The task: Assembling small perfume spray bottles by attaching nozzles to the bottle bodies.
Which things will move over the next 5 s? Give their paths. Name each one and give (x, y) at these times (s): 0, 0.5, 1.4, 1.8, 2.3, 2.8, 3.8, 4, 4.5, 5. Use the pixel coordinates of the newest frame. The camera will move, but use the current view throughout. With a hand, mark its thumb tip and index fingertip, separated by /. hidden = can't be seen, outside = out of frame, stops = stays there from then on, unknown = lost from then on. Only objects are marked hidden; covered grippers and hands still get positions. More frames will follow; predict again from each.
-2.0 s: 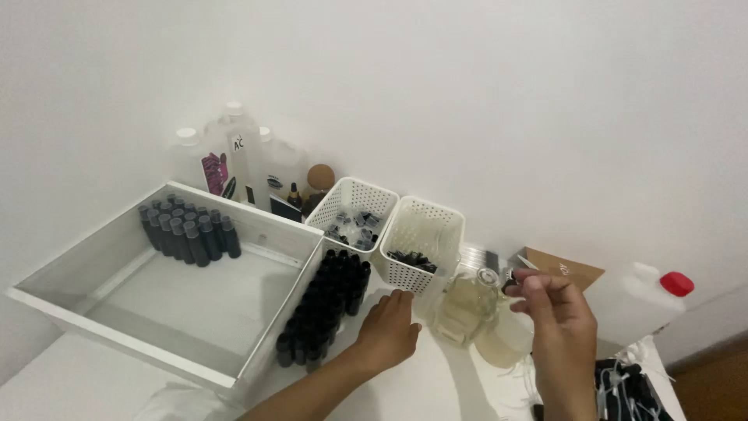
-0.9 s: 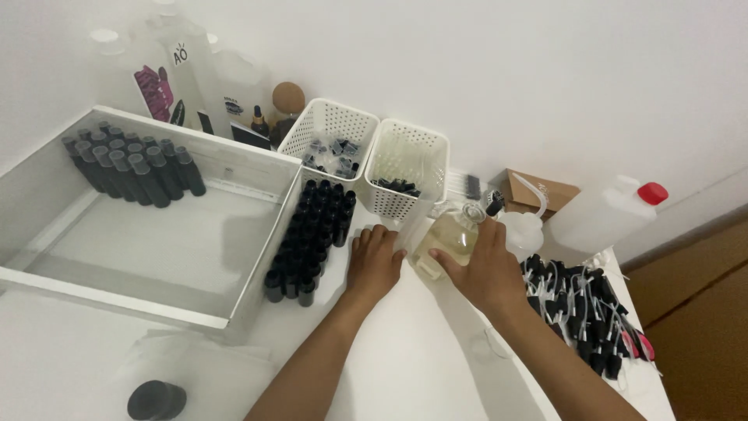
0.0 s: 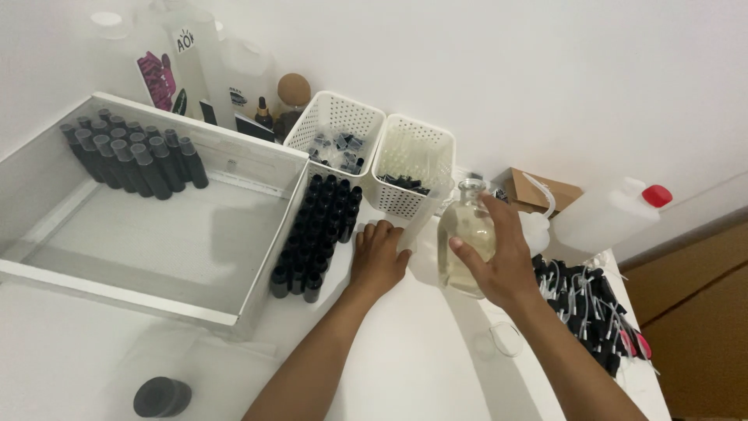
clear glass bottle of yellowish liquid: (466, 240) (479, 242) (498, 236) stops
right hand: (452, 241)/(484, 196) (457, 241)/(468, 190) (474, 234)/(469, 184) stops

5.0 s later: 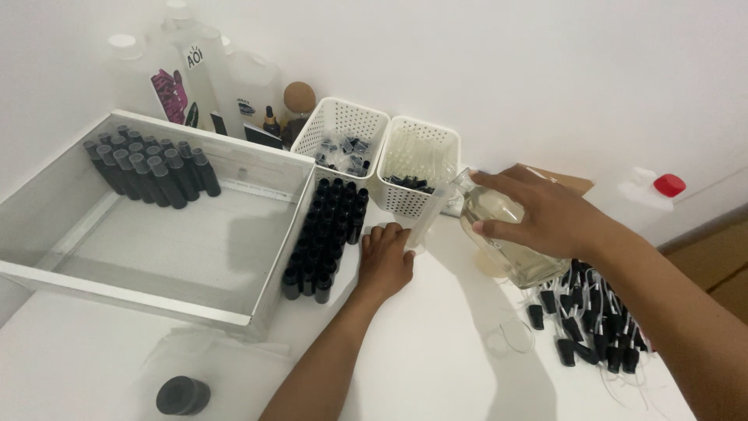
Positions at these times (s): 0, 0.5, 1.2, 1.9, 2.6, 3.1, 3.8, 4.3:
clear glass bottle of yellowish liquid: (507, 234) (508, 234) (507, 234) (489, 237) (468, 223) stops
plastic squeeze bottle with curved spout: (489, 263) (489, 263) (489, 263) (489, 263) (489, 263) (489, 263) (541, 243) (522, 248)
right hand: (478, 229)/(474, 179) (477, 228)/(475, 179) (478, 228)/(474, 179) (473, 240)/(478, 187) (463, 230)/(499, 195) (517, 219)/(544, 221) (508, 259)/(553, 226) (508, 266)/(529, 228)

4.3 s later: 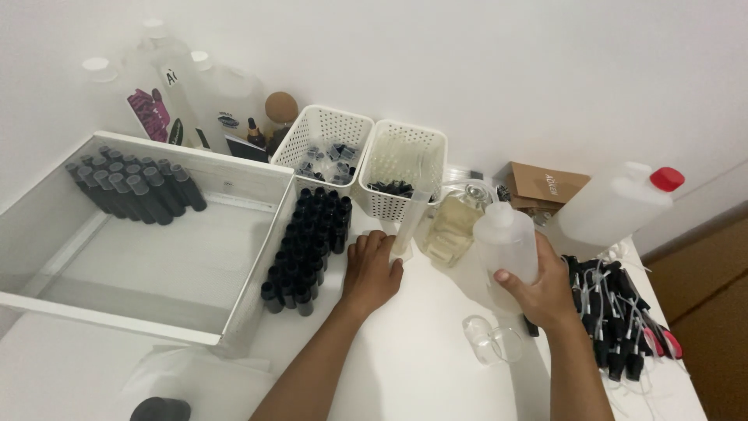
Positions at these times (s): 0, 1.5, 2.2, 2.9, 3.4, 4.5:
right hand: (496, 270)/(518, 229) (503, 262)/(528, 225) (504, 261)/(527, 227) (504, 261)/(528, 227) (504, 260)/(527, 226) (494, 257)/(542, 224)

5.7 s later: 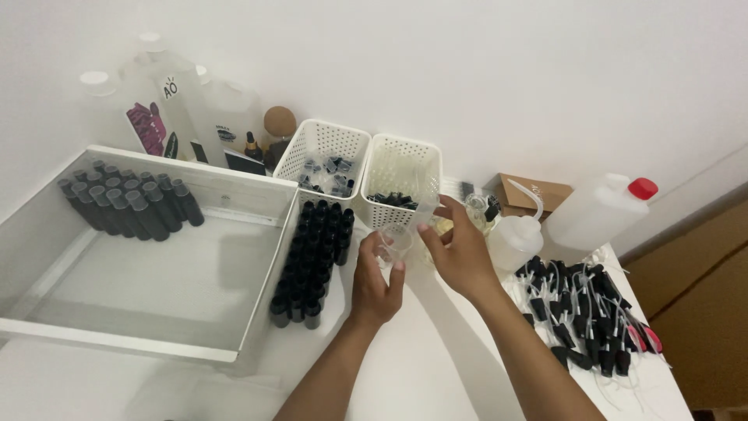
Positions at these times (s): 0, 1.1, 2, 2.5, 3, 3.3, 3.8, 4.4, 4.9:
translucent measuring cylinder: (421, 222) (468, 228) (457, 231) (457, 230) (456, 230) (457, 229) (457, 226) (459, 221) (459, 218)
small clear glass beaker: (393, 243) (403, 250) stops
left hand: (398, 261)/(380, 233) (417, 260)/(391, 236) stops
right hand: (421, 226)/(441, 200) (474, 238)/(470, 220) (464, 237)/(454, 221) (462, 237)/(451, 220) (464, 239)/(452, 223) (464, 236)/(453, 220) (466, 234)/(455, 220) (466, 226)/(455, 212) (467, 225)/(457, 211)

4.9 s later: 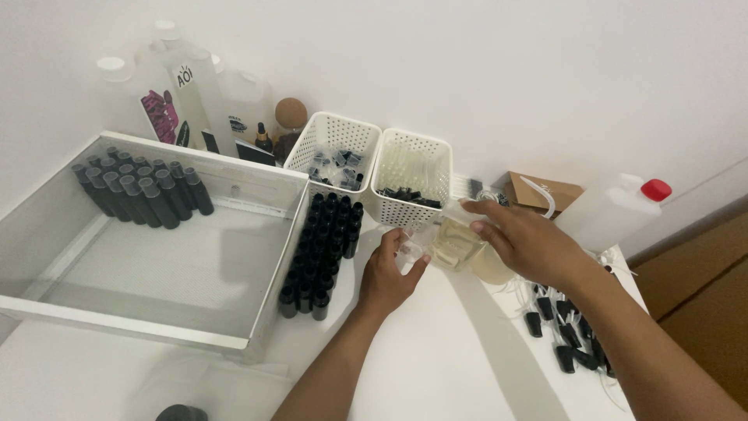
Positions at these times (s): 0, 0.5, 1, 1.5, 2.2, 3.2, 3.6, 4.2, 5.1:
translucent measuring cylinder: (467, 215) (469, 214) (469, 213) (470, 209) (465, 212) (442, 238) (484, 235) (480, 256) (480, 256)
small clear glass beaker: (415, 247) (415, 247) (415, 247) (415, 247) (415, 246) (411, 247) (412, 244) (419, 246) (442, 237)
left hand: (430, 258)/(403, 233) (429, 259)/(402, 233) (430, 259)/(404, 232) (430, 260)/(403, 233) (430, 259)/(404, 233) (421, 257)/(405, 230) (428, 253)/(400, 231) (428, 261)/(410, 235) (361, 241)/(368, 229)
right hand: (477, 221)/(467, 208) (478, 220)/(468, 205) (480, 219)/(470, 205) (480, 215)/(470, 201) (478, 223)/(465, 212) (457, 245)/(442, 232) (482, 245)/(486, 223) (522, 252)/(535, 246) (429, 251)/(446, 220)

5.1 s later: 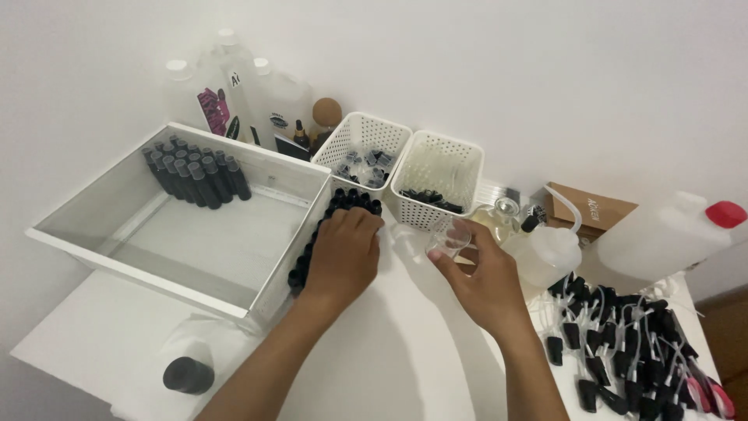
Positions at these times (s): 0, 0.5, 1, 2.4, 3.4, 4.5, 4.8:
small clear glass beaker: (448, 241) (442, 247) (446, 244) (500, 180) (481, 169) (469, 165) (467, 164)
small black perfume bottle: hidden hidden (393, 251) (425, 186) (441, 195) (436, 189) (435, 189)
left hand: (371, 236)/(380, 226) (361, 235)/(361, 230) (387, 238)/(384, 233) (428, 194)/(425, 165) (443, 203)/(443, 178) (437, 198)/(436, 176) (436, 199)/(435, 176)
right hand: (430, 253)/(457, 225) (428, 260)/(453, 229) (429, 257)/(453, 225) (489, 199)/(505, 160) (480, 189)/(485, 146) (474, 178)/(466, 134) (472, 178)/(464, 136)

